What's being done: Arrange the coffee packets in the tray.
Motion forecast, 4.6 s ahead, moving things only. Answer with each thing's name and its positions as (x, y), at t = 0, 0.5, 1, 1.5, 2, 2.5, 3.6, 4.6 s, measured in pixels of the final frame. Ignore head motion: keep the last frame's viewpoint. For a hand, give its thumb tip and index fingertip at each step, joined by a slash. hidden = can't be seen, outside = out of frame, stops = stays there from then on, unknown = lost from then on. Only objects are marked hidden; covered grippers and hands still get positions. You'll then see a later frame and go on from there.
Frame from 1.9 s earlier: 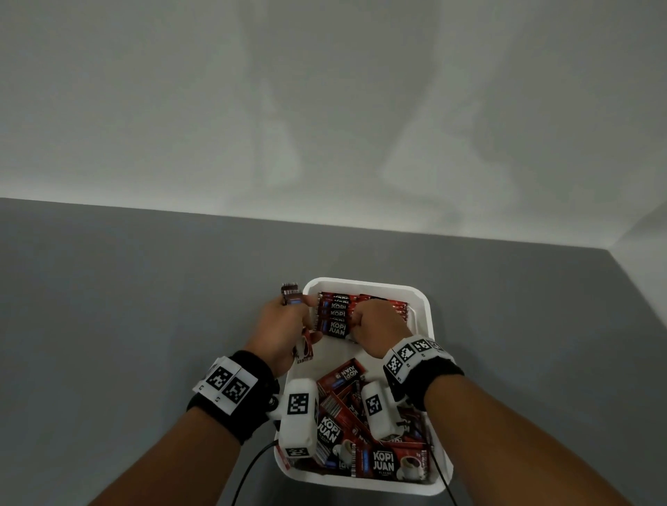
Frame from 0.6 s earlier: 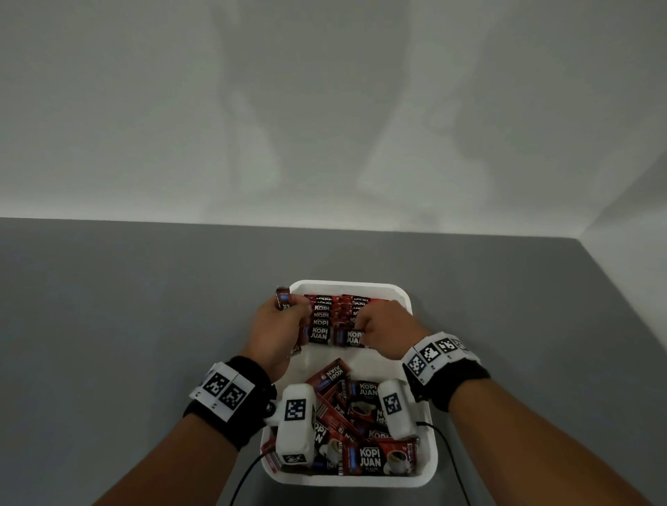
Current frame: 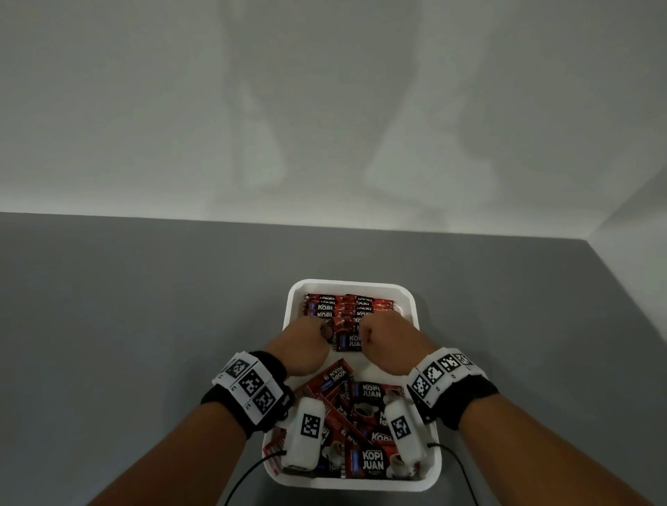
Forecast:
red Kopi Juan coffee packet: (325, 333) (327, 325) (330, 316) (333, 306) (332, 336) (322, 336) (327, 338) (327, 338)
bunch of red coffee packets: hidden hidden hidden hidden hidden hidden (337, 370) (324, 410)
left hand: (317, 343)/(329, 350) (324, 354)/(331, 350) (320, 334)/(333, 340) (331, 304)/(325, 299) (296, 316)/(293, 311) (298, 322)/(299, 320) (327, 357)/(328, 352) (294, 401)/(314, 393)
right hand: (370, 344)/(365, 345) (354, 373)/(356, 346) (353, 369)/(354, 340) (347, 314)/(350, 308) (344, 333)/(343, 336) (337, 331)/(336, 331) (362, 411)/(362, 387) (337, 429)/(338, 399)

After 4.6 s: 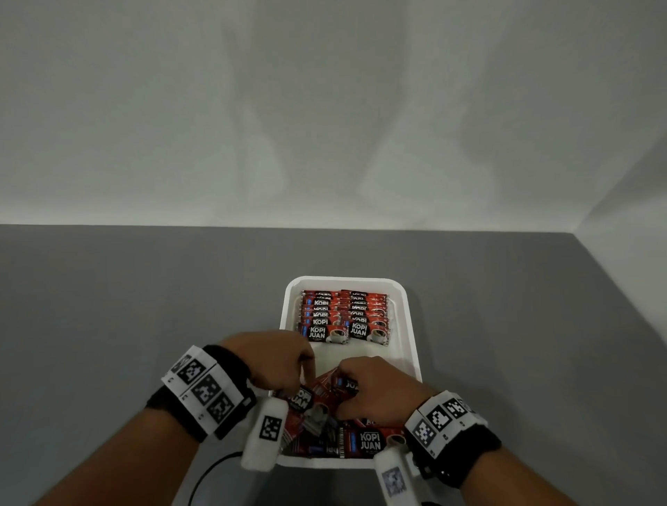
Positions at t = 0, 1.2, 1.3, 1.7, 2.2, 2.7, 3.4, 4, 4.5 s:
bunch of red coffee packets: (321, 396) (335, 325) (339, 333) (340, 351) (339, 345) (325, 330) (332, 330) (325, 323) (329, 327)
left hand: (292, 388)/(311, 381) (348, 318)/(363, 318) (356, 321)/(364, 320) (355, 329)/(365, 325) (350, 325)/(365, 323) (356, 325)/(357, 318) (349, 320)/(357, 310) (345, 332)/(345, 326) (342, 310)/(353, 320)
right hand: (334, 414)/(335, 387) (339, 360)/(346, 280) (335, 388)/(334, 281) (330, 387)/(324, 283) (325, 383)/(331, 280) (367, 293)/(366, 289) (357, 295)/(360, 307) (335, 361)/(344, 325) (354, 287)/(350, 300)

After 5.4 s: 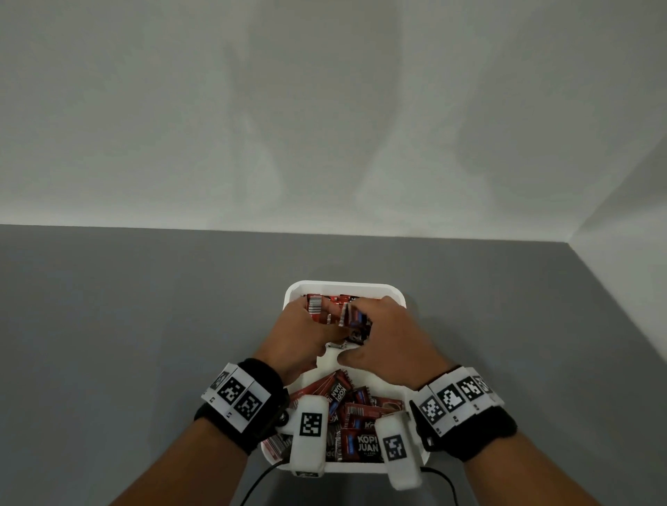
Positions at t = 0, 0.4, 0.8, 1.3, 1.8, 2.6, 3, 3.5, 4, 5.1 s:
bunch of red coffee packets: (331, 318) (321, 334) (337, 318) (350, 313) (332, 316) (390, 291) (385, 291) (374, 295) (350, 306) (308, 300)
left hand: (350, 327)/(349, 320) (324, 319)/(345, 307) (356, 324)/(367, 322) (343, 312)/(335, 303) (328, 307)/(342, 308) (328, 312)/(321, 303) (351, 313)/(343, 307) (371, 322)/(358, 321) (361, 297)/(351, 305) (342, 298)/(336, 292)
right hand: (339, 356)/(339, 322) (349, 314)/(352, 323) (353, 304)/(356, 304) (367, 318)/(377, 309) (345, 323)/(347, 319) (364, 307)/(370, 293) (352, 285)/(356, 286) (357, 288)/(347, 288) (337, 369)/(353, 257) (361, 309)/(359, 302)

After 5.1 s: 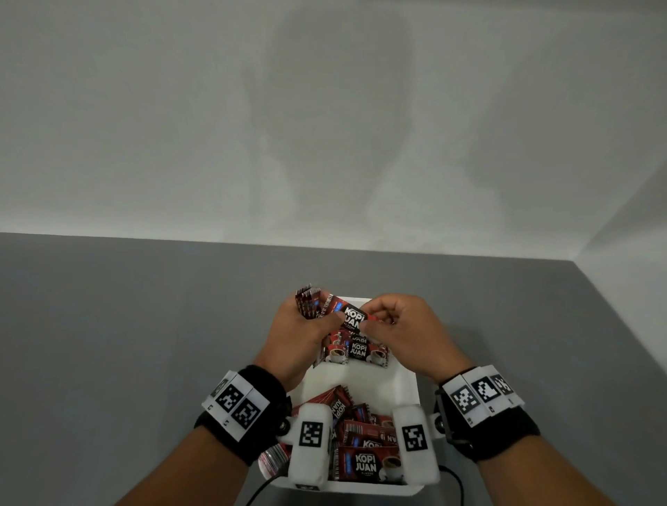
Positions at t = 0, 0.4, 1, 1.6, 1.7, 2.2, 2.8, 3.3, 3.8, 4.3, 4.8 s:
bunch of red coffee packets: (308, 316) (285, 326) (285, 337) hidden hidden hidden (313, 338) (289, 332) (271, 336) (286, 340) (306, 329)
red Kopi Juan coffee packet: (353, 317) (363, 353) (355, 355) (362, 353) stops
red Kopi Juan coffee packet: hidden hidden hidden hidden hidden hidden hidden (334, 324) (318, 351) (323, 350) (323, 350)
left hand: (342, 315)/(337, 308) (313, 321)/(307, 316) (307, 340)/(304, 336) (327, 382)/(331, 367) (328, 381)/(330, 363) (330, 381)/(327, 371) (326, 331)/(336, 322) (316, 322)/(314, 320) (292, 331)/(293, 325) (302, 334)/(306, 326) (335, 326)/(338, 315)
right hand: (361, 326)/(359, 319) (373, 351)/(366, 354) (371, 356)/(362, 361) (356, 384)/(357, 367) (356, 385)/(355, 365) (353, 382)/(355, 362) (342, 340)/(343, 332) (352, 330)/(346, 325) (336, 347)/(325, 346) (339, 332)/(332, 333) (349, 334)/(348, 329)

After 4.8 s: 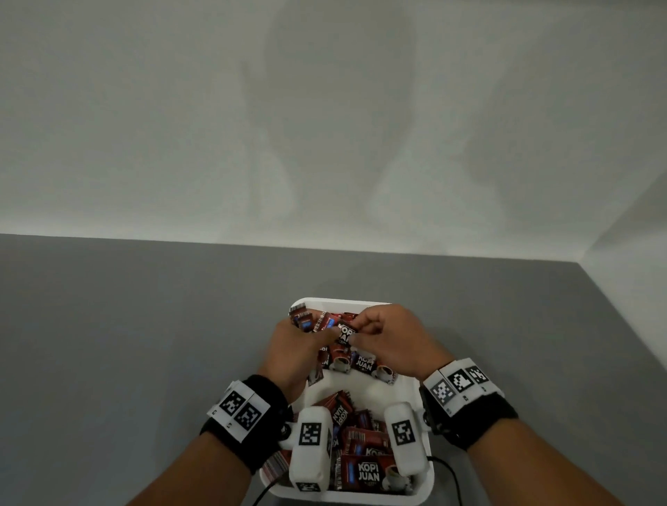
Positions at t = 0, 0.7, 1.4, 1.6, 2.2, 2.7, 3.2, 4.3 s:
bunch of red coffee packets: (306, 335) (311, 347) (311, 351) (311, 352) (310, 355) (294, 327) (276, 337) hidden
red Kopi Juan coffee packet: (343, 333) (362, 364) stops
red Kopi Juan coffee packet: hidden hidden hidden hidden hidden (337, 326) (320, 362) (323, 357)
left hand: (336, 331)/(339, 321) (311, 353)/(323, 361) (336, 393)/(337, 362) (337, 393)/(337, 361) (323, 339)/(336, 349) (327, 323)/(326, 319) (280, 333)/(291, 322) (320, 337)/(319, 332)
right hand: (350, 340)/(350, 335) (379, 358)/(372, 360) (369, 392)/(362, 377) (365, 391)/(360, 371) (356, 373)/(357, 369) (350, 328)/(348, 327) (332, 361)/(324, 359) (350, 340)/(347, 334)

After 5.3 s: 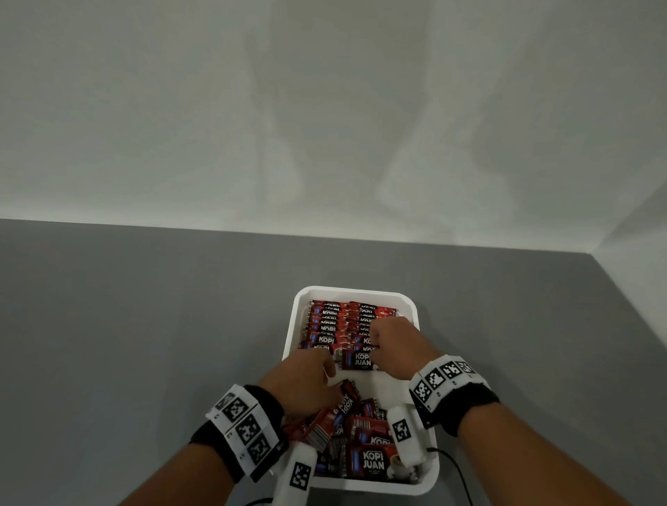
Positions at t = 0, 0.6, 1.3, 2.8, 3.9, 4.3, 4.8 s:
heap of red coffee packets: (350, 435) (348, 431) (365, 414) (361, 420) (350, 425) (353, 443) (349, 455)
left hand: (341, 393)/(333, 372) (334, 376)/(346, 367) (348, 338)/(342, 348) (338, 312)/(326, 295) (327, 367)/(329, 358) (346, 405)/(345, 386) (346, 416)/(345, 396)
right hand: (377, 348)/(378, 346) (379, 437)/(371, 417) (388, 385)/(377, 379) (329, 384)/(335, 348) (365, 390)/(359, 380) (363, 476)/(355, 399) outside/(352, 406)

